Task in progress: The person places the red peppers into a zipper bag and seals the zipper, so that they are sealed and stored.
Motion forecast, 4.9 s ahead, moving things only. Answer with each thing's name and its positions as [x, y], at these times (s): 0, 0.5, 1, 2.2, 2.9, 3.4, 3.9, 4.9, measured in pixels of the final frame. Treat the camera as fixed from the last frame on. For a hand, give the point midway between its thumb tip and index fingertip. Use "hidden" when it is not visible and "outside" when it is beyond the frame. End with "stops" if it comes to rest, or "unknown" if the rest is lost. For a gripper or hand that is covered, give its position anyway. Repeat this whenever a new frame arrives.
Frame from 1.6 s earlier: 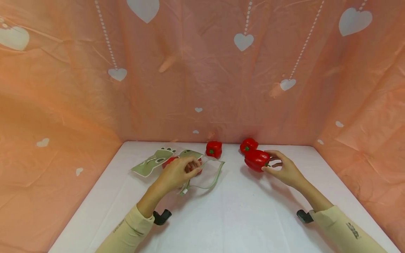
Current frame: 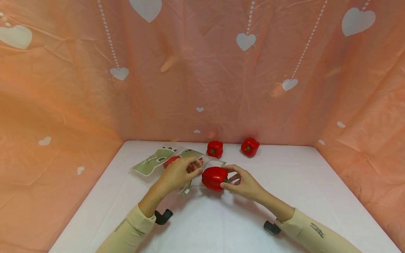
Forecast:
red bell pepper: [215, 179] [213, 174] [211, 172] [200, 177] stops
right hand: [220, 176] [217, 173] [216, 170] [214, 172] [237, 157] [248, 151] [251, 147] [251, 147]

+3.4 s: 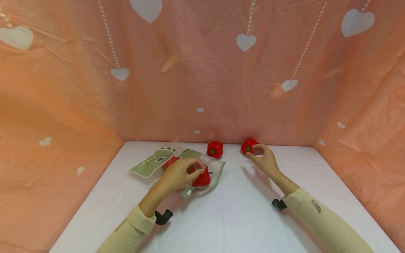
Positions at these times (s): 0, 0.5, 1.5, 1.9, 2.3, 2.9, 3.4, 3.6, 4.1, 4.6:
red bell pepper: [249, 147] [249, 147] [250, 147] [250, 148] [248, 149] [245, 150] [245, 153] [243, 156] [241, 165] [233, 175]
right hand: [248, 151] [251, 148] [251, 147] [251, 148] [252, 148] [250, 151] [250, 155] [249, 159] [247, 170] [239, 180]

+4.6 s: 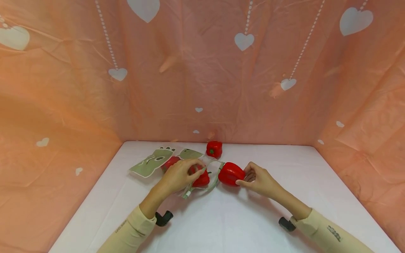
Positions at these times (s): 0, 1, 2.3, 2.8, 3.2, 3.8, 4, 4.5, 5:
clear zipper bag with green cartoon print: [176, 167] [175, 166] [173, 165] [172, 165] [171, 166] [168, 167] stops
red bell pepper: [232, 174] [219, 176] [211, 166] [210, 163] [207, 163] [205, 163] [204, 164] [201, 173] [197, 176]
right hand: [238, 180] [225, 181] [215, 170] [216, 167] [212, 167] [210, 167] [208, 169] [207, 177] [202, 178]

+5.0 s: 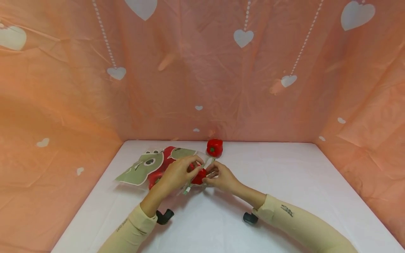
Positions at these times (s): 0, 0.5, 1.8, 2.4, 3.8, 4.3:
red bell pepper: [215, 148] [215, 148] [215, 148] [214, 148] [219, 148] [223, 149]
right hand: [203, 177] [199, 175] [220, 153] [218, 144] [220, 147] [224, 150]

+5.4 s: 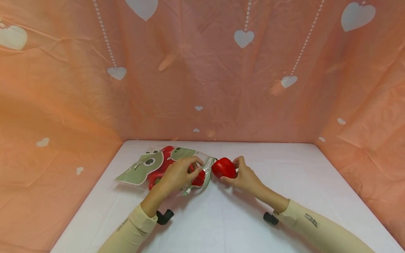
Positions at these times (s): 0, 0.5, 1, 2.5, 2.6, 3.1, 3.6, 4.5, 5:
red bell pepper: [224, 169] [217, 171] [214, 171] [206, 166] [205, 166] [203, 164] [200, 164] stops
left hand: [200, 169] [200, 169] [200, 169] [200, 170] [200, 170] [200, 170] [200, 170] [201, 175] [192, 182]
right hand: [225, 172] [218, 173] [214, 173] [211, 169] [210, 169] [208, 168] [205, 169] [204, 180] [206, 188]

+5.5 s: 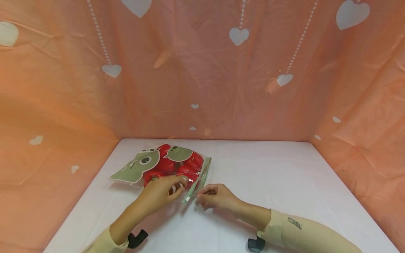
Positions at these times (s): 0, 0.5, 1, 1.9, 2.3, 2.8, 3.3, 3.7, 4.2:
left hand: [182, 190] [181, 199] [181, 202] [179, 202] stops
right hand: [195, 197] [188, 201] [186, 203] [184, 200] [184, 200] [187, 194] [190, 188] [193, 184] [197, 178]

